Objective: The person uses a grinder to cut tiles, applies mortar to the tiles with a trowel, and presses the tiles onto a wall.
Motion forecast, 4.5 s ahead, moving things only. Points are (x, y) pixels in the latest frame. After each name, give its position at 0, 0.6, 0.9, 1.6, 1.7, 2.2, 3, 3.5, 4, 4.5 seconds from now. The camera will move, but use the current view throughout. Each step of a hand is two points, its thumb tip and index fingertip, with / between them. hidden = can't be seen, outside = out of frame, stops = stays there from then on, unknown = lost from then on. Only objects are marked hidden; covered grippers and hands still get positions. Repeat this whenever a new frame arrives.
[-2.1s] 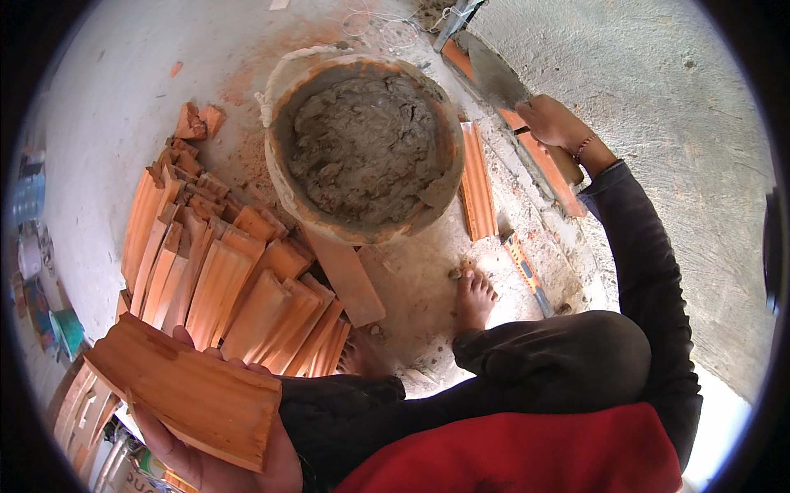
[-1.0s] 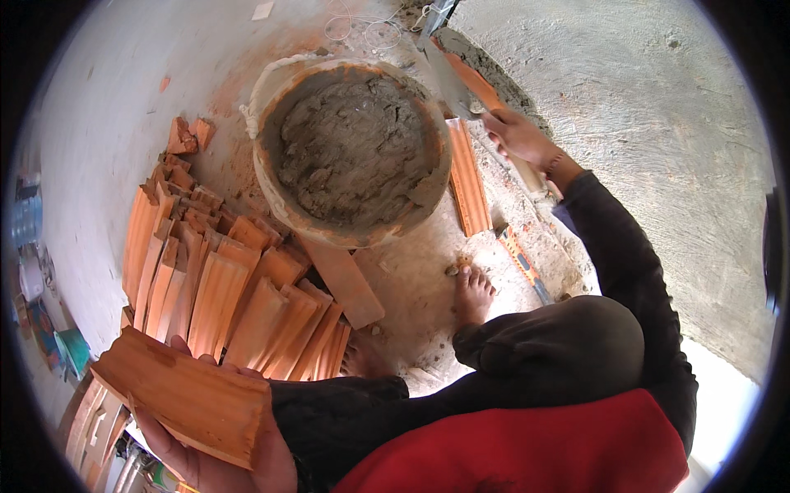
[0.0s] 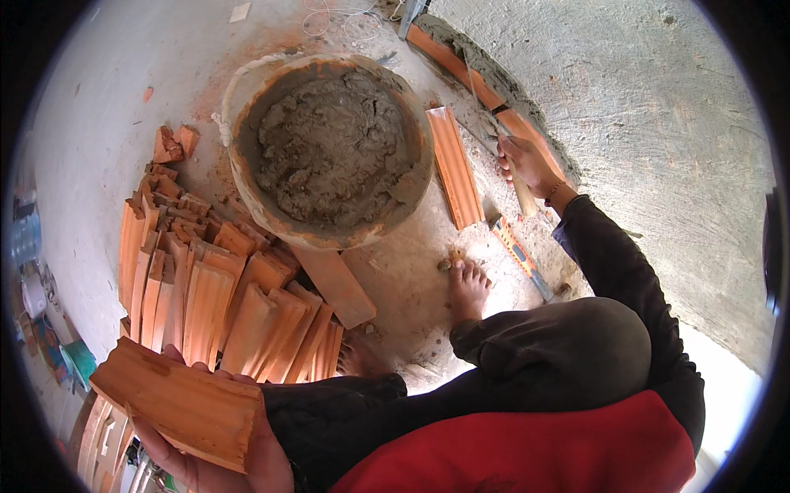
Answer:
terracotta tile: (178, 404) (179, 407) (178, 408) (181, 408) (180, 410) (180, 398) (185, 431) (188, 443) (183, 428) (182, 412)
steel trowel with wooden handle: (484, 113) (482, 100) (485, 108) (462, 111) (459, 108) (480, 120) (393, 106) (366, 163) (416, 180) (541, 147)
left hand: (129, 419)/(144, 347) (133, 418)/(148, 353) (133, 415)/(147, 356) (131, 420)/(151, 357) (140, 427)/(133, 368) (168, 402)/(135, 380) (138, 447)/(142, 374) (140, 459)/(154, 380) (135, 440)/(148, 368) (136, 423)/(146, 362)
right hand: (499, 135)/(504, 158) (507, 119)/(513, 143) (509, 122)/(517, 139) (488, 121)/(498, 138) (485, 120)/(495, 136) (508, 160)/(519, 173) (487, 122)/(487, 106) (436, 150)/(435, 137) (500, 209)/(518, 204) (568, 169)/(571, 180)

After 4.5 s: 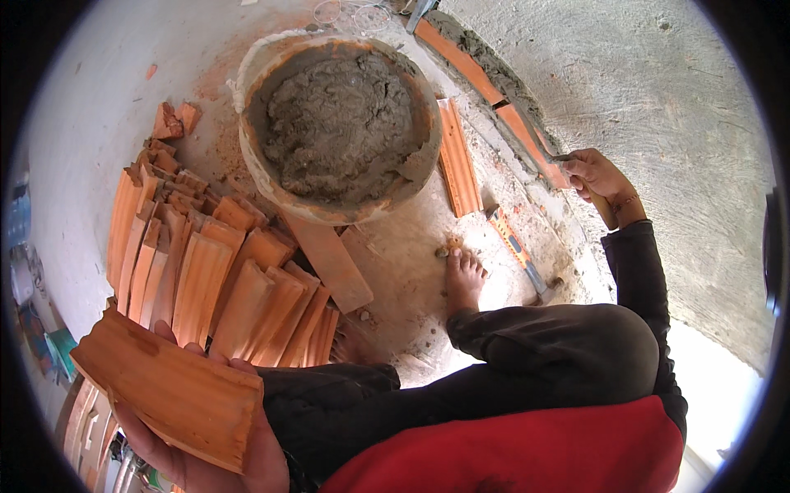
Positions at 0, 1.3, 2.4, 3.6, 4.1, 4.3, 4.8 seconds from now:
terracotta tile: (170, 388) (171, 391) (170, 395) (273, 353) (409, 299) (543, 136) (590, 165)
steel trowel with wooden handle: (538, 141) (522, 130) (514, 111) (510, 190) (626, 279) (639, 369) (582, 381)
left hand: (117, 398)/(134, 331) (119, 400)/(146, 330) (120, 405)/(148, 333) (197, 395)/(227, 255) (390, 386)/(418, 177) (631, 128)/(553, 40) (620, 162)/(592, 137)
right hand: (563, 162)/(567, 173) (519, 177)/(529, 174) (517, 145)/(524, 151) (529, 269)/(529, 259) (622, 340)/(623, 339) (634, 407)/(635, 410) (572, 408)/(570, 408)

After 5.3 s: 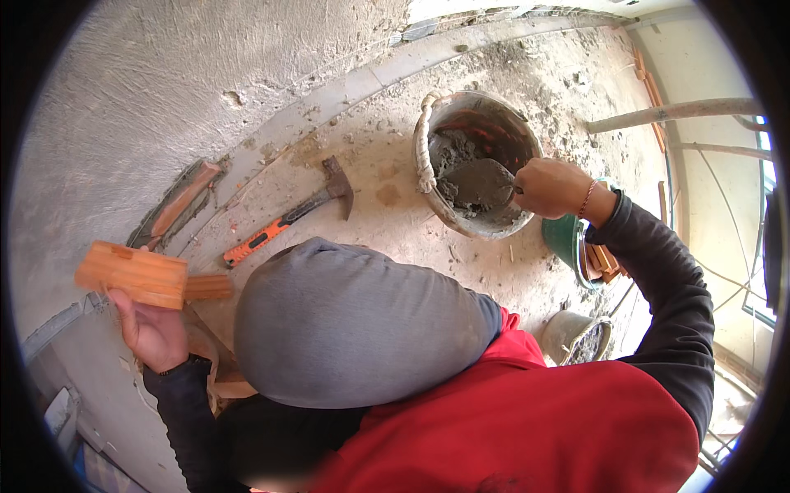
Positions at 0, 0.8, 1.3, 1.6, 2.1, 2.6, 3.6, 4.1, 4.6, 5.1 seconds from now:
terracotta tile: (132, 275) (136, 276) (131, 288) (125, 329) (119, 370) (100, 361) (102, 357) (99, 324) (103, 316) (121, 289)
steel trowel with wooden handle: (488, 185) (495, 183) (331, 90) (145, 171) (162, 233) (186, 187) (259, 202) (506, 144) (482, 185) (446, 96)
left hand: (108, 293)/(116, 254) (102, 301)/(111, 249) (90, 302)/(124, 241) (87, 335)/(100, 279) (83, 366)/(81, 331) (79, 373)/(71, 330) (75, 362)/(68, 317) (79, 343)/(79, 288) (84, 334)/(86, 281) (86, 309)/(98, 252)
right hand: (530, 195)/(536, 196) (540, 200)/(555, 214) (468, 203)/(455, 199) (258, 246)/(246, 222) (259, 249)/(244, 254) (271, 193)/(223, 195) (341, 175)/(305, 176) (545, 169)/(555, 168) (522, 205)/(537, 210) (541, 194)/(524, 196)

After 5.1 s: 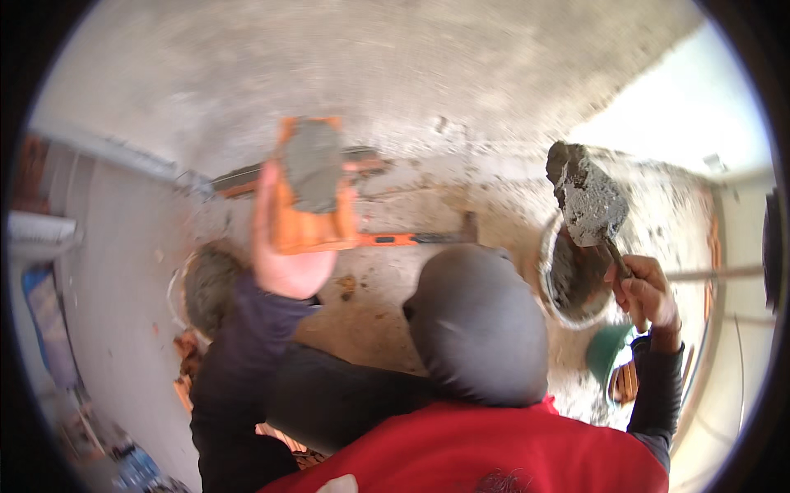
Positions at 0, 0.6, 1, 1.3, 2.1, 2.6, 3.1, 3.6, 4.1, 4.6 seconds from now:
terracotta tile: (315, 185) (273, 217) (259, 220) (269, 209) (287, 219) (300, 233) (283, 215) (289, 208) (263, 201) (261, 190)
steel trowel with wooden handle: (592, 207) (398, 195) (445, 200) (409, 199) (425, 135) (412, 130) (494, 122) (419, 148) (407, 125) (363, 111)
left hand: (262, 170)/(315, 143) (224, 201)/(270, 167) (213, 204)/(255, 167) (229, 200)/(272, 160) (231, 195)/(288, 159) (245, 195)/(315, 172) (226, 194)/(283, 155) (238, 201)/(280, 158) (206, 199)/(250, 147) (202, 190)/(260, 147)
right hand: (624, 284)/(611, 286) (462, 246)/(444, 222) (502, 220)/(487, 202) (499, 188)/(474, 163) (513, 187)/(512, 180) (489, 185)/(493, 178) (535, 178)/(527, 156) (499, 185)/(506, 178) (466, 192)/(462, 174) (416, 205)/(413, 202)

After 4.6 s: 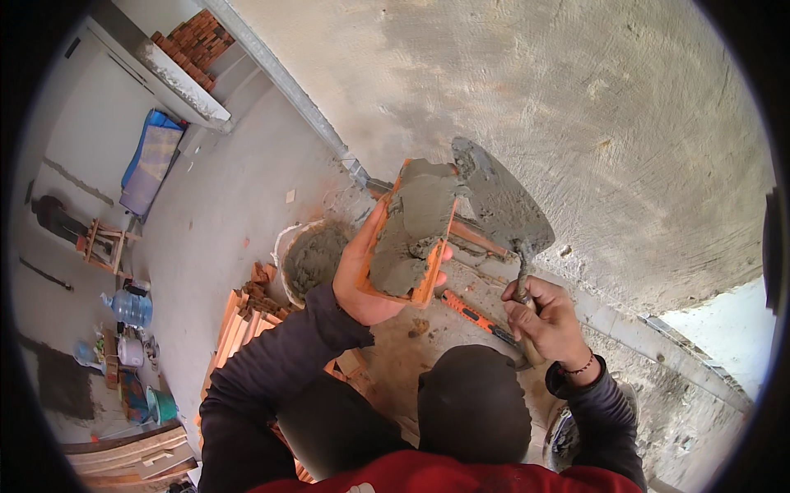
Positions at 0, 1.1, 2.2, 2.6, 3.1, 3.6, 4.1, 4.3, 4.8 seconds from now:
terracotta tile: (412, 232) (382, 205) (394, 199) (392, 192) (391, 191) (392, 186) (394, 183) (391, 183) (385, 182)
steel trowel with wooden handle: (512, 216) (589, 300) (640, 297) (636, 293) (635, 290) (639, 288) (632, 285) stops
left hand: (373, 203)/(429, 203) (354, 194)/(390, 184) (383, 196)/(383, 195) (381, 187)/(381, 187) (382, 184)/(381, 187) (384, 179)/(382, 186) (389, 177)/(385, 186) (385, 176)/(385, 184) (389, 176)/(379, 190)
right hand: (505, 308)/(505, 304) (581, 342)/(584, 339) (617, 368)/(617, 368) (615, 364)/(616, 363) (615, 359)/(616, 359) (619, 358)/(618, 359) (614, 352)/(613, 353) stops

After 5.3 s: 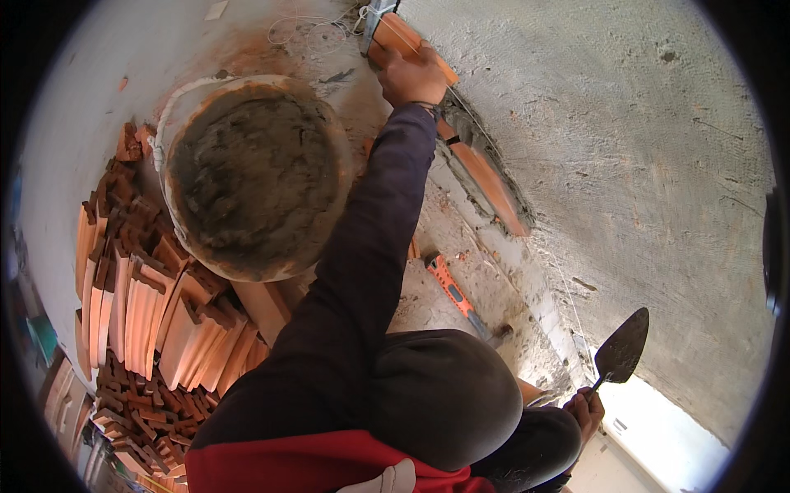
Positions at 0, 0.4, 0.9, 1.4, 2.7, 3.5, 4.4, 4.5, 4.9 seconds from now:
terracotta tile: (413, 49) (412, 50) (410, 49) (406, 53) (306, 162) (101, 219) (135, 222) (128, 221) (111, 197)
steel trowel with wooden handle: (620, 354) (618, 356) (619, 358) (619, 358) (609, 228) (286, 151) (289, 155) (278, 145) (272, 143)
left hand: (428, 47)/(389, 53) (423, 43)/(389, 52) (433, 53)/(377, 58) (420, 54)/(380, 41) (281, 217)/(231, 105) (86, 269)/(76, 217) (114, 245)/(117, 206) (107, 247)/(106, 207) (87, 218)/(92, 182)
right hand: (576, 401)/(580, 397) (579, 395)/(579, 394) (582, 397)/(580, 395) (579, 396)/(578, 393) (599, 322)/(598, 311) (341, 176)/(357, 177) (349, 180)/(360, 158) (345, 157)/(352, 135) (323, 137)/(364, 121)

